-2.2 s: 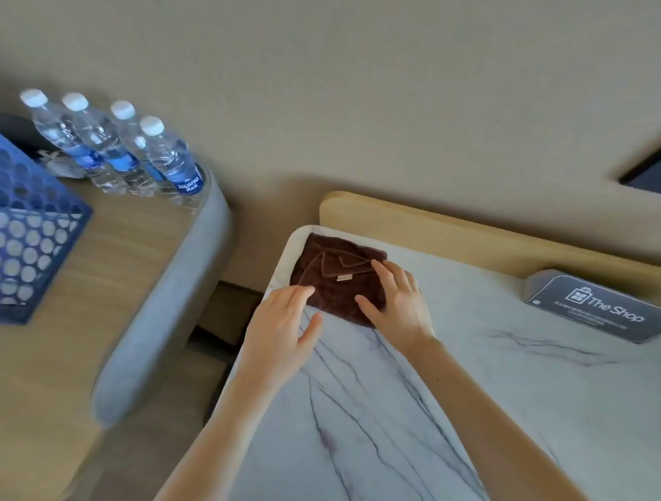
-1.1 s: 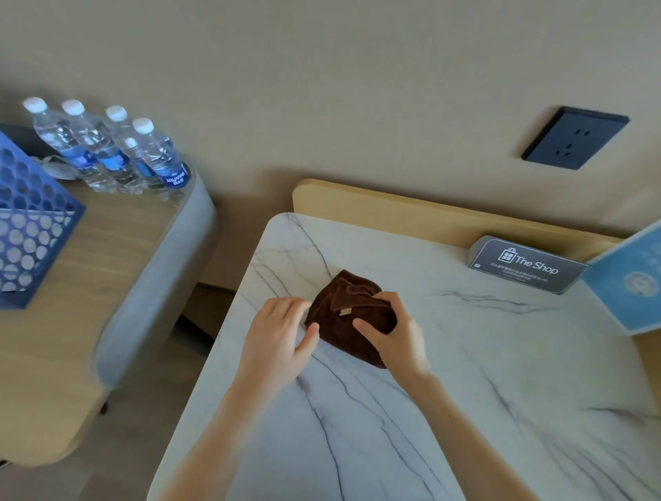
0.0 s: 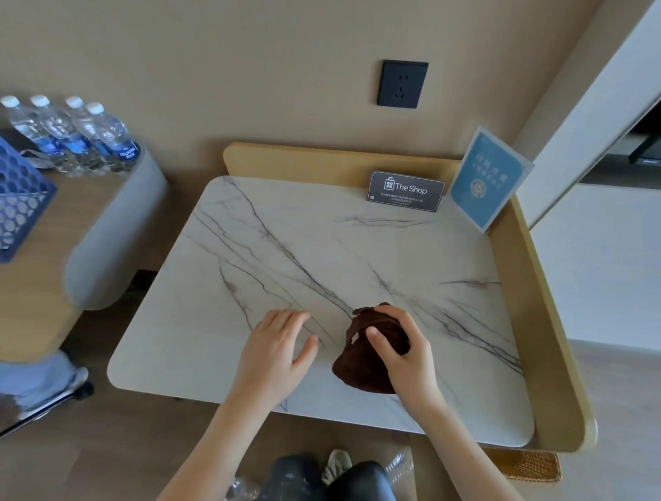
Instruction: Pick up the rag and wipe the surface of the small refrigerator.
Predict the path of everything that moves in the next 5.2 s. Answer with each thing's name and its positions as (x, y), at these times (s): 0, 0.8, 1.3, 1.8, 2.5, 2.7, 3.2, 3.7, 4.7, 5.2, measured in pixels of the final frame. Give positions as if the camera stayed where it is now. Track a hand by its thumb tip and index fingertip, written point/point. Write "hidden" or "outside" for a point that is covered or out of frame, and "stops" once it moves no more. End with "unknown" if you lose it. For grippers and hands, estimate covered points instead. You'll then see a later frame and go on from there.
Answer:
dark brown rag: (372, 349) outside outside hidden hidden hidden hidden hidden outside (351, 479)
left hand: (313, 336)/(307, 323) outside outside unknown
right hand: (370, 329)/(374, 310) outside outside unknown

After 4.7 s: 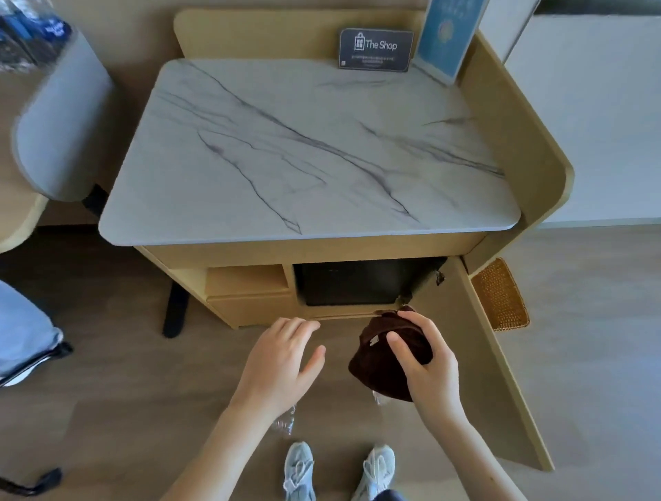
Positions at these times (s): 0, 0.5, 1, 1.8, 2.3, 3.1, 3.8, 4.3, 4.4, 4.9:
dark brown rag: (388, 354) (362, 332) (351, 328) (359, 292) (356, 283) (351, 284) (340, 279) (358, 273) (357, 274) (352, 279)
left hand: (321, 346)/(318, 329) (333, 331)/(332, 317) (332, 323)/(334, 308) (325, 274)/(322, 255) (311, 273)/(318, 261) (310, 274)/(312, 264) (309, 274)/(311, 264) (313, 272)/(317, 262) stops
right hand: (390, 336)/(399, 314) (360, 324)/(363, 314) (351, 318)/(352, 313) (366, 278)/(365, 278) (360, 270)/(373, 266) (350, 270)/(363, 270) (338, 266)/(347, 263) (361, 265)/(372, 261) (358, 265)/(367, 262) (345, 274)/(353, 267)

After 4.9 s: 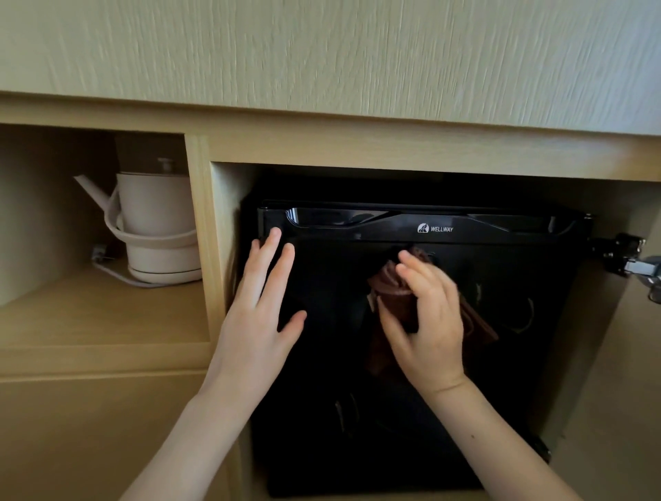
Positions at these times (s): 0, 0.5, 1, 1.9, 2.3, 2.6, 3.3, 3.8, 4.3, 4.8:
dark brown rag: (405, 308) (392, 321) (382, 337) (482, 312) (490, 313) (460, 300) (496, 353) (497, 355) (492, 354) (495, 345)
left hand: (303, 315)/(292, 245) (298, 310)/(294, 242) (295, 313)/(292, 243) (353, 307)/(359, 242) (365, 312)/(369, 245) (365, 309)/(371, 247) stops
right hand: (382, 295)/(402, 261) (372, 301)/(387, 273) (362, 321)/(370, 292) (503, 266)/(535, 257) (502, 270)/(529, 257) (456, 265)/(485, 247) (537, 312)/(565, 317) (535, 311)/(563, 313) (521, 309)/(555, 302) (526, 303)/(557, 298)

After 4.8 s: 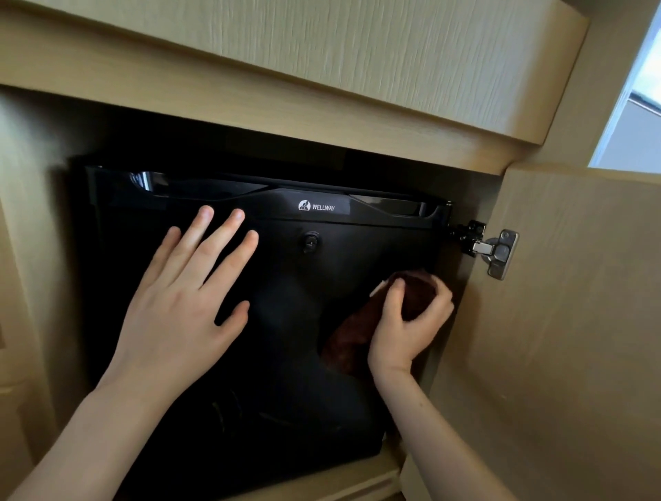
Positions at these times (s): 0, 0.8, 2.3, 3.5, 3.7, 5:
dark brown rag: (374, 322) (361, 327) (343, 330) (358, 409) (360, 403) (331, 370)
left hand: (241, 295)/(247, 228) (215, 304)/(216, 244) (216, 307)/(216, 249) (241, 341)/(247, 292) (244, 342)/(251, 294) (226, 340)/(222, 295)
right hand: (400, 282)/(424, 275) (395, 280)/(418, 278) (361, 284)/(384, 277) (381, 372)/(400, 371) (392, 361)/(410, 363) (358, 331)/(377, 332)

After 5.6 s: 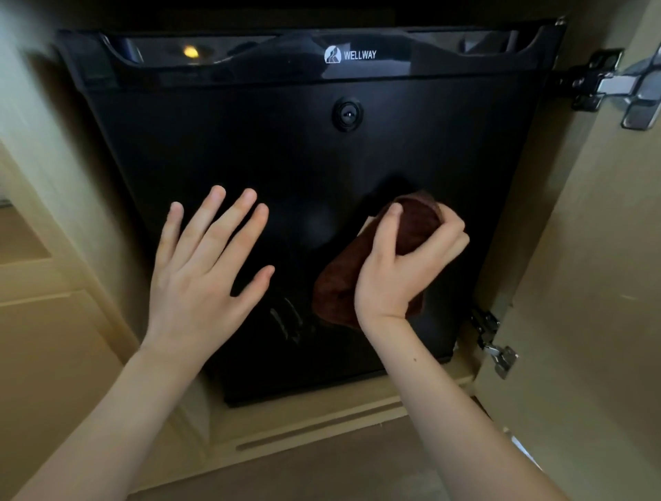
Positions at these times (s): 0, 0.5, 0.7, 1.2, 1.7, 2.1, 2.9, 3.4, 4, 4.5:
dark brown rag: (372, 260) (353, 254) (341, 304) (321, 268) (305, 263) (317, 288) (315, 316) (304, 304) (304, 299) (299, 253)
left hand: (261, 254)/(252, 202) (232, 263)/(216, 211) (228, 264)/(210, 210) (225, 264)/(213, 210) (227, 263)/(214, 206) (226, 263)/(213, 207) (224, 266)/(212, 209) (224, 266)/(213, 208) (224, 265)/(212, 209) (216, 236)/(213, 161)
right hand: (397, 206)/(423, 206) (377, 200)/(401, 201) (361, 262)/(382, 259) (337, 212)/(365, 209) (326, 204)/(353, 200) (331, 236)/(352, 231) (271, 289)/(291, 271) (295, 255)/(317, 242) (296, 250)/(322, 240) (282, 194)/(311, 181)

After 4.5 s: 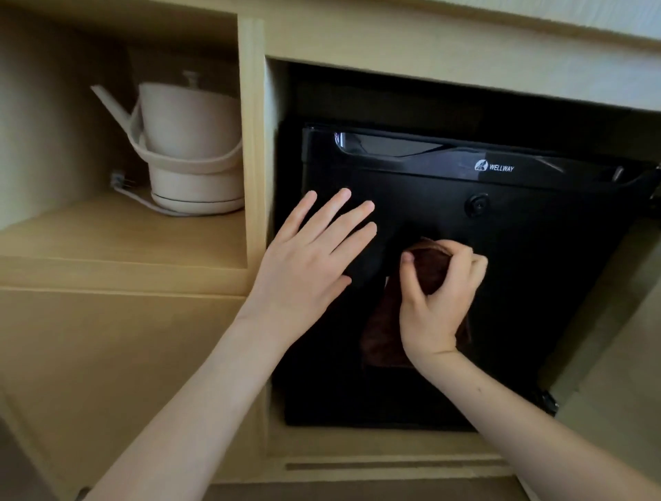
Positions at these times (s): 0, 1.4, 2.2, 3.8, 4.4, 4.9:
dark brown rag: (408, 303) (324, 398) (365, 366) (421, 379) (410, 341) (390, 338)
left hand: (342, 274)/(364, 220) (332, 300)/(339, 255) (338, 302)/(347, 256) (353, 309)/(357, 262) (359, 309)/(364, 263) (343, 293)/(353, 254)
right hand: (406, 253)/(427, 247) (364, 373)/(377, 381) (413, 334)/(425, 342) (476, 345)/(486, 353) (455, 304)/(469, 312) (412, 296)/(429, 301)

